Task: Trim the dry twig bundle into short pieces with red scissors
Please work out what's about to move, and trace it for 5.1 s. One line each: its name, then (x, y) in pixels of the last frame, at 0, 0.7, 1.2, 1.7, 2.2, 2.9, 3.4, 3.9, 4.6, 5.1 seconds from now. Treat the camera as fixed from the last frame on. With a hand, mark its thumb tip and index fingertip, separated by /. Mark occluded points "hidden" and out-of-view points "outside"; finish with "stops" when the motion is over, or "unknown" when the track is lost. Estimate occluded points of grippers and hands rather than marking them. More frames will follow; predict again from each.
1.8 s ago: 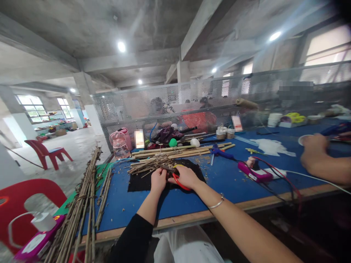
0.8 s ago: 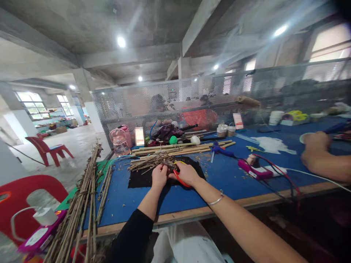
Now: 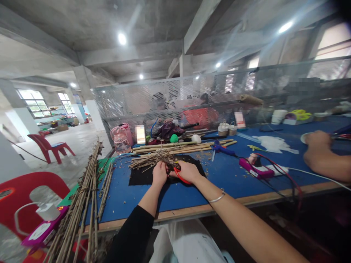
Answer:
red and yellow scissors: (175, 169) (175, 171) (175, 170) (176, 169) (175, 169) (178, 163) (180, 163) (180, 164) (177, 168) (177, 169)
thin dry twig: (166, 165) (167, 166) (167, 166) (166, 165) (166, 166) hidden hidden hidden (162, 160) (160, 159)
left hand: (165, 163)/(168, 165) (166, 164)/(168, 168) (166, 164)/(168, 169) (166, 164)/(168, 165) (166, 164)/(168, 169) (147, 165)/(148, 160) (151, 166)/(152, 166) (155, 174)/(157, 171) (162, 163)/(164, 164) (160, 162)/(160, 160)
right hand: (170, 174)/(178, 168) (171, 175)/(177, 168) (171, 173)/(179, 171) (172, 174)/(177, 167) (171, 173)/(179, 171) (175, 166)/(183, 161) (177, 165)/(184, 162) (176, 166)/(183, 163) (172, 172)/(178, 167) (172, 172)/(181, 170)

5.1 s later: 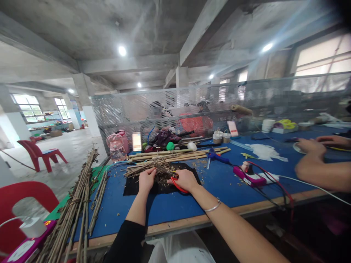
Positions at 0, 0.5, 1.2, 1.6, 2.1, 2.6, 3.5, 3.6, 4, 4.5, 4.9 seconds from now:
red and yellow scissors: (173, 178) (174, 176) (172, 177) (172, 178) (176, 172) (177, 171) (178, 170) (177, 170) (178, 169) (179, 168) (183, 163)
left hand: (156, 170)/(155, 168) (156, 168)/(155, 166) (160, 171)/(161, 172) (159, 171)/(159, 171) (149, 165)/(149, 162) (153, 180)/(154, 177) (146, 171)/(148, 171) (146, 171)/(148, 171) (150, 175)/(153, 169) (151, 169)/(150, 164) (153, 170)/(157, 167)
right hand: (168, 180)/(177, 179) (168, 180)/(173, 172) (167, 182)/(174, 179) (167, 182)/(175, 180) (171, 175)/(178, 175) (172, 173)/(177, 173) (173, 172)/(179, 174) (173, 172)/(179, 174) (173, 172)/(178, 173) (174, 170)/(179, 171) (177, 164)/(180, 166)

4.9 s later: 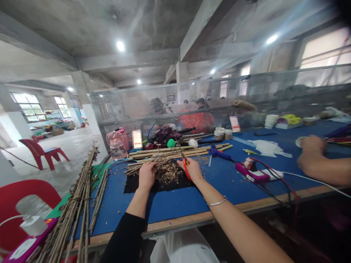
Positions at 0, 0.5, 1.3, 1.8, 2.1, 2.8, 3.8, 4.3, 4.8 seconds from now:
red and yellow scissors: (184, 161) (186, 161) (184, 154) (173, 152) (178, 158) (178, 161) (180, 175) stops
thin dry twig: hidden hidden hidden hidden (162, 171) (158, 162) (160, 166) (162, 168) (163, 168)
left hand: (154, 168)/(158, 164) (153, 166)/(156, 160) (151, 174)/(152, 172) (154, 172)/(154, 170) (162, 172)/(162, 169) (160, 164)/(162, 168) (160, 166)/(160, 173) (162, 168)/(161, 175) (163, 168)/(163, 172)
right hand: (178, 161)/(181, 164) (178, 165)/(180, 165) (176, 158)/(178, 159) (169, 153)/(172, 155) (168, 161)/(171, 162) (169, 164)/(171, 166) (174, 171)/(185, 187) (172, 174)/(186, 185) (173, 173)/(184, 184)

